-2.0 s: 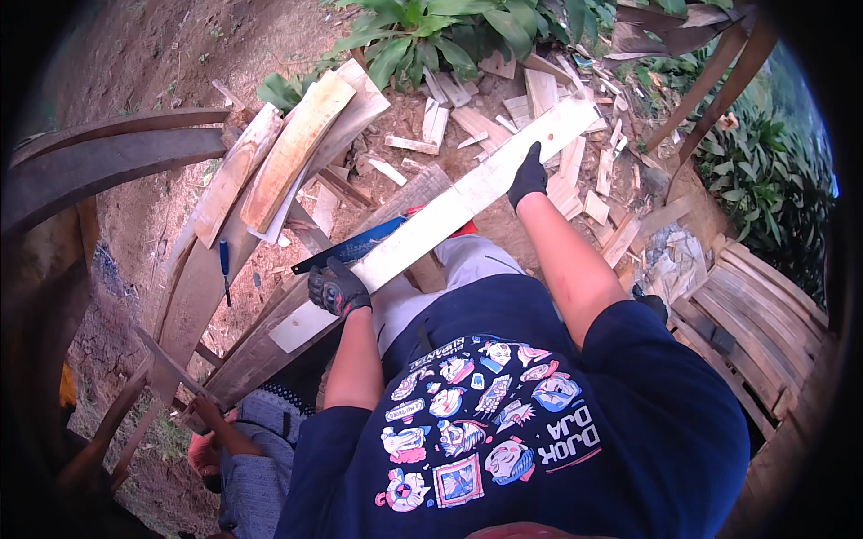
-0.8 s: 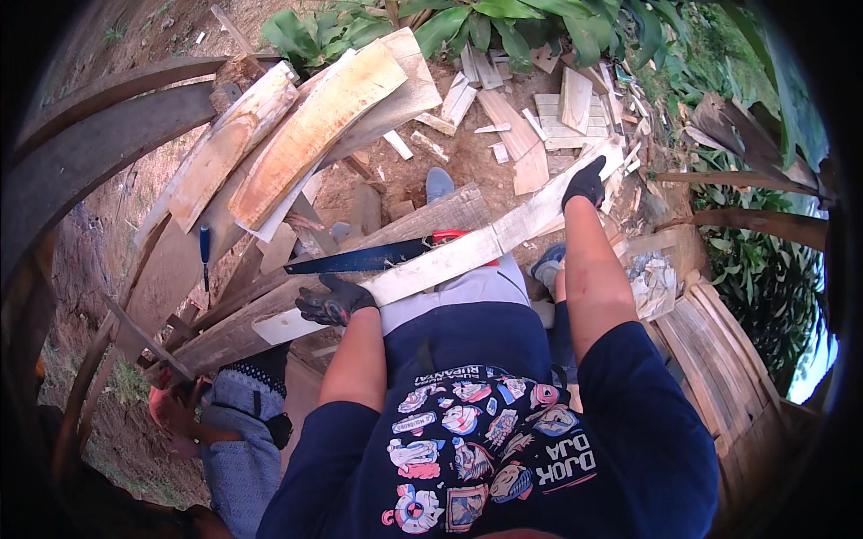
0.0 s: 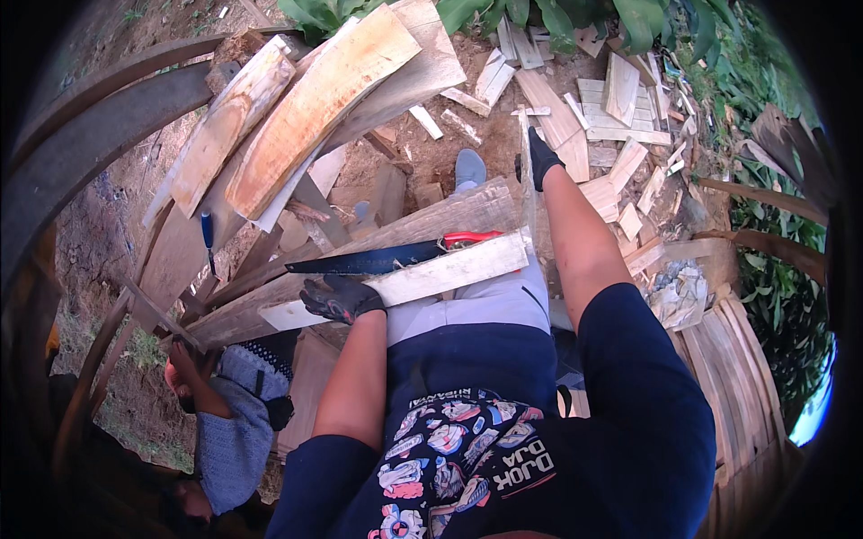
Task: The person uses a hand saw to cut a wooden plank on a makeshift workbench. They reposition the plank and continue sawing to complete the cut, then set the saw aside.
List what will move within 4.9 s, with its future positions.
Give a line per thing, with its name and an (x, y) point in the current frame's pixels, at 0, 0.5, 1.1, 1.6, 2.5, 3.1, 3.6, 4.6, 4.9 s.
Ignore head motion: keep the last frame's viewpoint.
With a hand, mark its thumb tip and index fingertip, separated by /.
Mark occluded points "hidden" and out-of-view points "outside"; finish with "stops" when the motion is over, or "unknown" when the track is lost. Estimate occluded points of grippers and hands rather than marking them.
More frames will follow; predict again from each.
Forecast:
long white wooden plank: (402, 286) (408, 285) (407, 282) (402, 291) (339, 384) stops
rough brown wooden plank: (527, 182) (494, 183) (579, 176) (629, 214) (358, 388) (277, 409) (276, 420) (268, 416) (262, 387)
left hand: (327, 272)/(308, 281) (321, 277)/(305, 284) (317, 274)/(301, 280) (329, 272)/(307, 276) (348, 268)/(324, 257) (235, 422)/(248, 380) (231, 432)/(222, 394) (218, 430)/(202, 388) (245, 402)/(229, 375)
right hand: (530, 124)/(517, 144) (463, 134)/(456, 157) (630, 139)/(595, 141) (683, 204)/(666, 185) (338, 416)/(323, 406) (276, 432)/(244, 428) (398, 438)/(491, 396) (383, 431)/(460, 382) (370, 405)/(422, 369)

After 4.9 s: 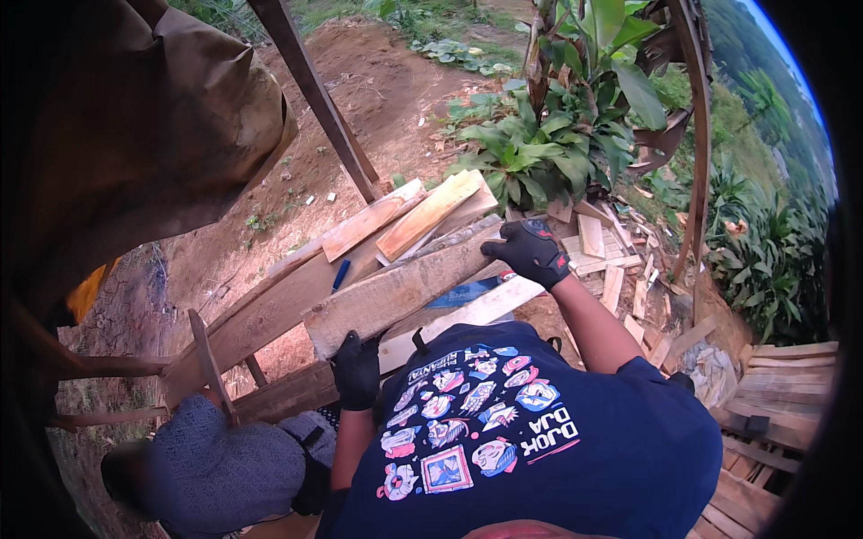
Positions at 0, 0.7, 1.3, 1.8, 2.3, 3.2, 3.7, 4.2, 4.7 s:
long white wooden plank: (453, 321) (453, 321) (453, 321) (453, 321) (453, 321) (453, 321) (451, 335) (418, 299) (378, 211)
rough brown wooden plank: (407, 286) (374, 292) (387, 294) (401, 285) (380, 298) (370, 306) (329, 394) (342, 401) (353, 416)
left hand: (362, 336)/(355, 317) (335, 301)/(353, 278) (355, 292)/(353, 278) (376, 281)/(385, 275) (343, 307)/(354, 295) (335, 319)/(344, 306) (309, 407)/(311, 399) (325, 426)/(323, 416) (344, 427)/(343, 426)
right hand: (488, 253)/(508, 249) (460, 279)/(474, 284) (468, 291)/(477, 300) (481, 284)/(486, 292) (572, 179)/(563, 163) (481, 290)/(484, 272) (468, 337)/(450, 316) (453, 301)/(430, 276) (389, 208)/(377, 201)

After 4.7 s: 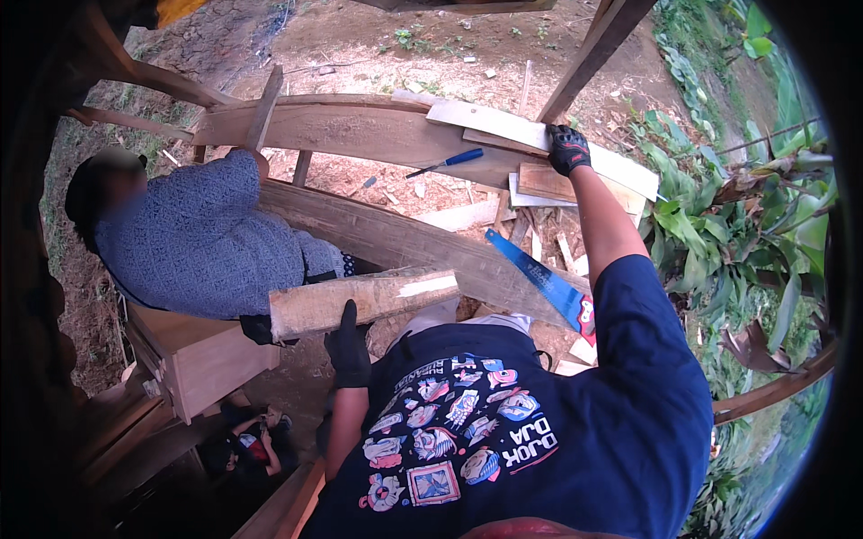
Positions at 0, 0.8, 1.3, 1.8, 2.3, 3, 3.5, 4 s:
rough brown wooden plank: (364, 298) (359, 296) (404, 271) (420, 269) (432, 282) (429, 280) (428, 281) (439, 289)
blue-handled chisel: (448, 162) (443, 164) (493, 238) (518, 290) (490, 286) (478, 282) (501, 242) (488, 233)
left hand: (348, 305)/(346, 297) (348, 304)/(350, 299) (408, 283)/(401, 269) (410, 279)/(402, 264) (404, 301)/(392, 280) (406, 273)/(385, 263) (400, 275)/(380, 264) (420, 293)/(401, 278)
right hand: (556, 146)/(550, 129) (461, 172)/(455, 164) (496, 263)/(502, 250) (522, 310)/(523, 283) (505, 305)/(492, 280) (488, 303)/(481, 275) (502, 269)/(504, 247) (466, 248)/(478, 255)

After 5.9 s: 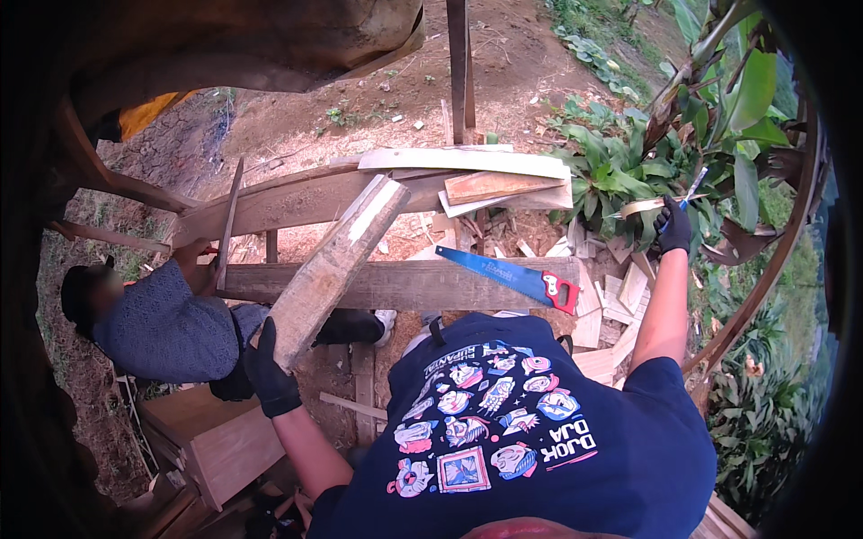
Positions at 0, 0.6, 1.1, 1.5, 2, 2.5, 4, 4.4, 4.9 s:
rough brown wooden plank: (332, 267) (396, 236) (423, 226) (404, 195) (394, 267) (406, 277) (407, 273) (408, 274) (402, 280)
blue-handled chisel: (688, 195) (641, 258) (483, 217) (445, 212) (429, 260) (475, 276) (422, 296) (422, 295) (453, 261)
left hand: (264, 325)/(267, 315) (340, 288)/(352, 272) (385, 307)/(387, 286) (407, 307)/(381, 282) (362, 273)/(344, 264) (401, 284)/(378, 261) (401, 290)/(390, 283) (399, 291)/(392, 283) (389, 298)/(384, 288)
right hand: (666, 194)/(669, 205) (631, 249)/(631, 262) (474, 228)/(479, 246) (418, 239)/(433, 235) (420, 283)/(431, 261) (491, 298)/(485, 268) (451, 327)/(440, 298) (454, 325)/(438, 295) (470, 286)/(467, 266)

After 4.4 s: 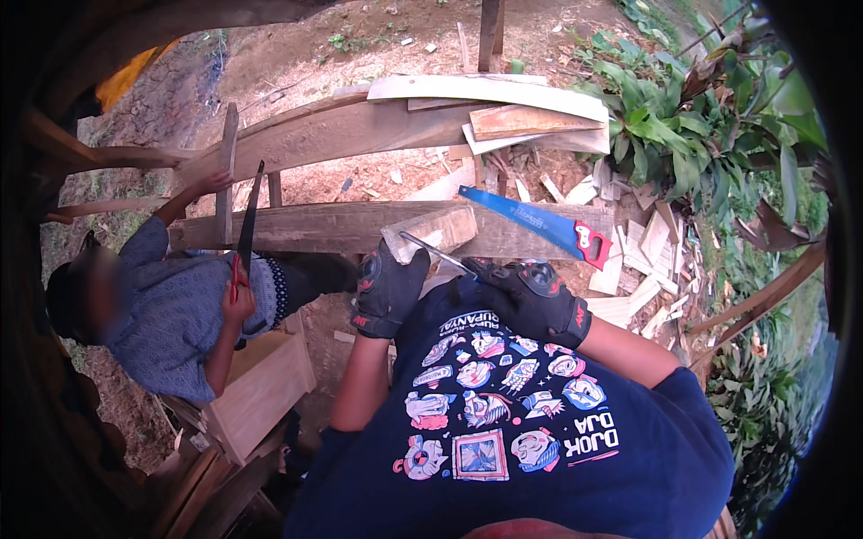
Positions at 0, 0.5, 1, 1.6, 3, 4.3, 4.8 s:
rough brown wooden plank: (433, 230) (425, 236) (413, 243) (453, 235) (466, 236) stops
blue-handled chisel: (452, 260) (489, 222) (492, 242) (485, 240) (428, 239) (430, 243) (420, 237)
left hand: (423, 251)/(414, 239) (411, 258)/(404, 244) (376, 251)/(376, 246) (411, 235)/(395, 245) (442, 237)/(452, 252) (440, 246)/(448, 253) (428, 231)/(437, 239)
right hand: (488, 296)/(470, 260) (509, 255)/(504, 227) (510, 268)/(504, 238) (490, 263)/(499, 254) (417, 272)/(427, 254) (430, 267)/(434, 249) (405, 254)/(409, 240)

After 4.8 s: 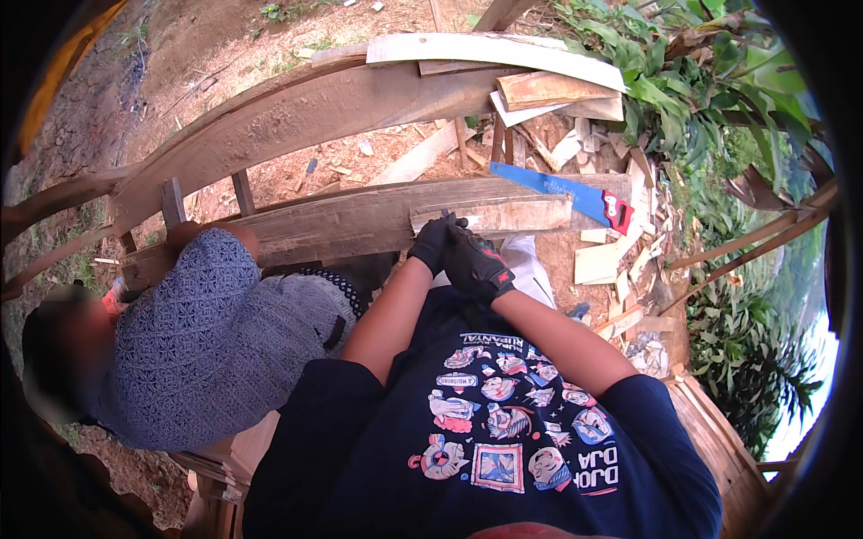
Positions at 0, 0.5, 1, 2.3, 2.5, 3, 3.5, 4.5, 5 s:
rough brown wooden plank: (492, 216) (492, 216) (496, 210) (565, 231) (566, 231) (568, 239) (556, 237) (586, 251) (686, 258)
blue-handled chisel: (450, 224) (452, 220) (464, 229) (619, 250) (597, 212) (544, 163) (554, 121) (631, 202) (697, 172)
long thin wood strip: hidden hidden hidden hidden hidden hidden (542, 156) (613, 178) (663, 154)
left hand: (450, 213)/(462, 221) (458, 229)/(457, 241) (443, 236)/(409, 227) (524, 215)/(491, 185) (520, 215)/(488, 192) (527, 224)/(495, 198) (512, 230)/(476, 217) (481, 268)/(455, 248) (569, 264)/(542, 238)
right hand: (448, 248)/(448, 231) (453, 266)/(462, 231) (461, 248)/(469, 236) (619, 240)/(603, 251) (600, 236)/(582, 228) (536, 218)/(525, 167) (534, 168)/(532, 176) (638, 167)/(634, 171) (701, 150)/(697, 155)

